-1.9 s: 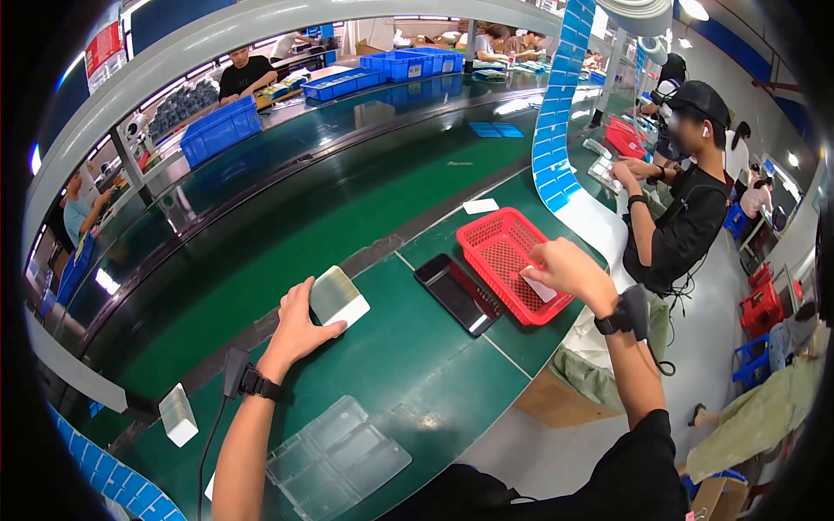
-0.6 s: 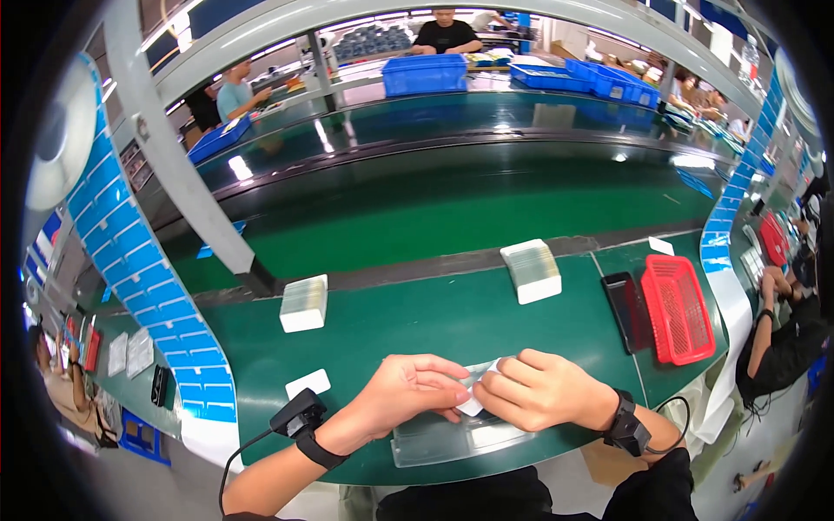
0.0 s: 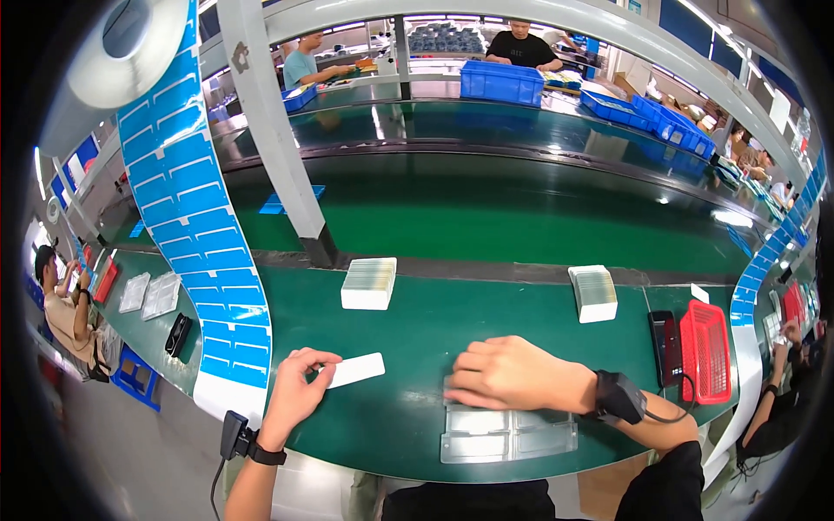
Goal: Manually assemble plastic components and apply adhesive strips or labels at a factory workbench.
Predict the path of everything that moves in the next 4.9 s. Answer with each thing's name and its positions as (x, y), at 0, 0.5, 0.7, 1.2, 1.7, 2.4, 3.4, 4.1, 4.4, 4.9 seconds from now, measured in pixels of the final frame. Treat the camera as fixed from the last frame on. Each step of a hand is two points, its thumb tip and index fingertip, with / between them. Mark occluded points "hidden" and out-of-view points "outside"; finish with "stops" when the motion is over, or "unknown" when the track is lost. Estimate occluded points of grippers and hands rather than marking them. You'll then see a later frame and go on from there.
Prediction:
small white card: (435, 386) (372, 371) (377, 376) (381, 383) (380, 385) (364, 314) hidden hidden hidden hidden
small white card: (353, 370) (369, 374) (374, 378) (380, 386) (379, 386) (363, 315) hidden hidden hidden hidden
left hand: (331, 370)/(337, 362) (365, 376)/(358, 356) (366, 388)/(362, 366) (381, 393)/(376, 377) (379, 399)/(368, 383) (346, 316)/(345, 308) (348, 317)/(332, 293) (376, 398)/(379, 391) (370, 399)/(374, 394) (382, 401)/(385, 395)
right hand: (454, 398)/(468, 385) (384, 370)/(384, 348) (392, 375)/(393, 359) (400, 374)/(396, 364) (414, 378)/(404, 373) (387, 316)/(392, 313) (478, 316)/(480, 304) (601, 318)/(599, 303) (601, 319)/(600, 304) (601, 333)/(602, 322)

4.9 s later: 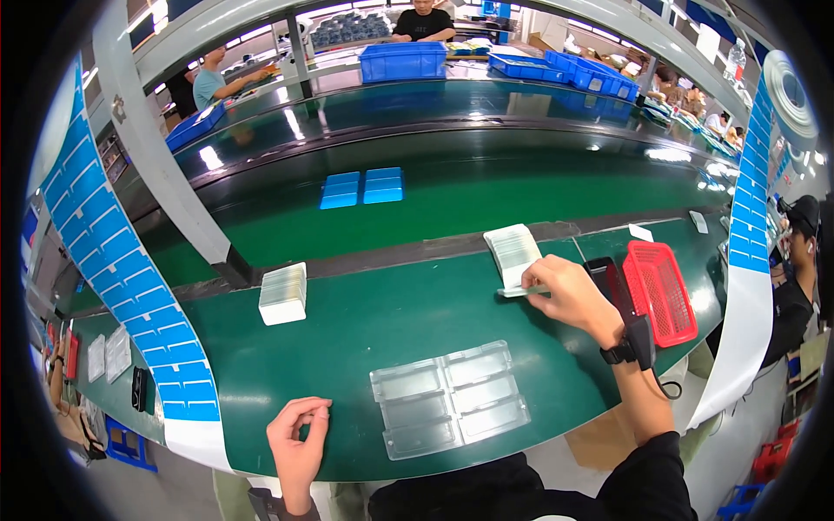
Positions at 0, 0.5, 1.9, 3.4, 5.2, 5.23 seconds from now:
clear plastic tray: (448, 399) (448, 399) (448, 399) (424, 394) stops
thin bunch of white cards: (521, 292) (367, 357) (286, 316) hidden hidden hidden
left hand: (322, 409)/(323, 402) (359, 373)/(347, 343) (285, 325)/(262, 304) (398, 459)/(371, 370) (311, 316)/(291, 273) (308, 315)/(290, 274)
right hand: (535, 296)/(533, 284) (389, 355)/(381, 344) (306, 314)/(322, 303) (499, 396)/(487, 358) (491, 273)/(503, 231) (491, 273)/(503, 231)

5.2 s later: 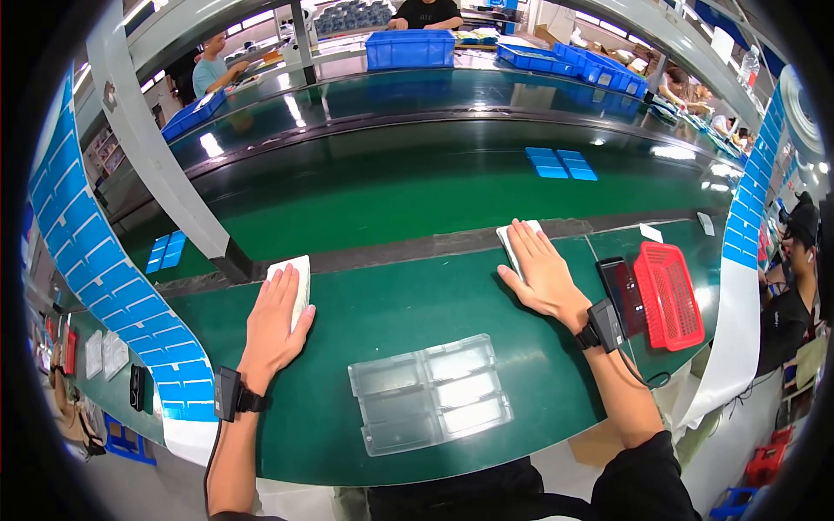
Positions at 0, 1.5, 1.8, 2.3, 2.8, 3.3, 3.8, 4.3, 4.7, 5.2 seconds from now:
stack of white cards: (291, 284) (288, 300) (287, 305) (287, 314) (287, 323) (288, 334) (287, 339) (287, 344) stops
stack of white cards: (520, 247) (526, 257) (527, 261) (531, 265) (535, 273) (538, 279) (539, 286) (544, 292) stops
left hand: (311, 313)/(292, 270) (301, 347)/(287, 302) (303, 358)/(289, 311) unknown
right hand: (501, 271)/(514, 228) (515, 303)/(526, 256) (517, 308)/(528, 262) (521, 320)/(533, 272) (526, 336)/(538, 287) (531, 349)/(545, 298) (532, 362)/(547, 310) (537, 374)/(552, 320) (548, 378)/(555, 330) (551, 391)/(558, 343)

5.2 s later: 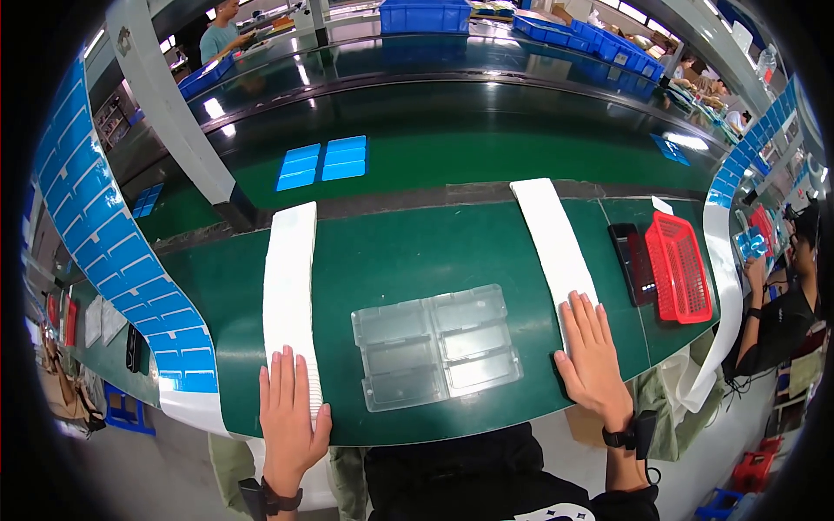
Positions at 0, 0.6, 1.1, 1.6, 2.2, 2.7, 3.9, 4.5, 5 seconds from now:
stack of white cards: (289, 300) (291, 308) (289, 320) (280, 324) (294, 329) stops
stack of white cards: (559, 255) (562, 271) (569, 285) (562, 285) (569, 280) stops
left hand: (323, 409)/(297, 361) (328, 414)/(292, 363) (296, 419)/(278, 382) (291, 442)/(284, 413) (373, 467)/(375, 459) (386, 485)/(388, 477) (428, 444)/(431, 445) (429, 453)/(428, 452) (418, 450)/(406, 452)
right hand: (560, 354)/(569, 304) (548, 378)/(580, 314) (593, 379)/(596, 352) (588, 395)/(584, 374) (601, 401)/(595, 385) (483, 453)/(472, 446) (499, 367)/(472, 357) (507, 362)/(476, 354) (518, 358)/(492, 350)

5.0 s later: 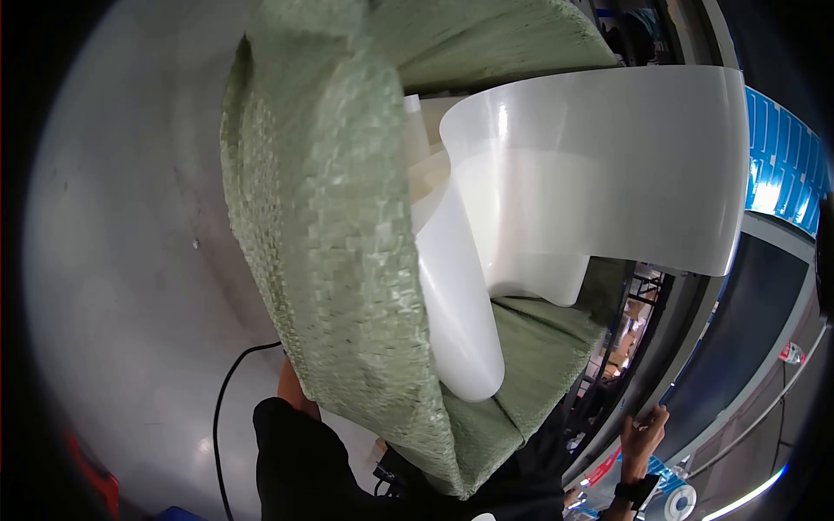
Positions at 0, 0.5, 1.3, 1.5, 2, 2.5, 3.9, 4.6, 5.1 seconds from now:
small white card: hidden hidden hidden (692, 386) (706, 394) (654, 434) (612, 444) stops
right hand: (632, 417)/(653, 407) (633, 416)/(652, 404) (608, 410)/(630, 398) (607, 412)/(632, 399) (625, 433)/(645, 414) (626, 457)/(634, 440) (594, 454)/(608, 444) (582, 460)/(600, 449) (583, 460)/(599, 451)

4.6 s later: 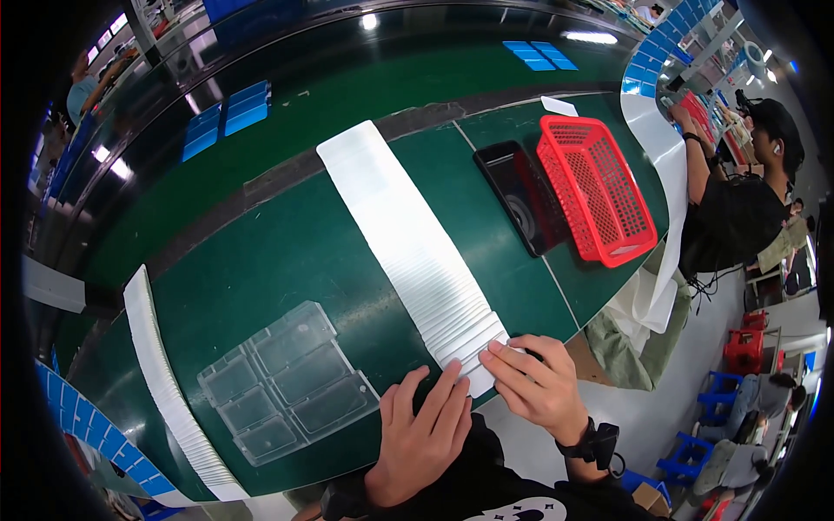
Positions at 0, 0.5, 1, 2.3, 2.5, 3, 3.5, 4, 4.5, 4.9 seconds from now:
small white card: (477, 354) (478, 353) (473, 352) (486, 380) (486, 380) (486, 380) (486, 380) (486, 380) hidden hidden
left hand: (459, 406)/(460, 383) (460, 410)/(457, 375) (462, 408)/(461, 371) outside outside outside/(343, 447) (431, 492)/(444, 459) outside/(331, 520) (257, 499)/(235, 484) (250, 496)/(231, 482)
right hand: (501, 379)/(486, 355) (503, 378)/(492, 355) (500, 374)/(472, 346) outside outside outside outside (385, 502)/(380, 494) (413, 444)/(403, 437) (415, 432)/(407, 429)

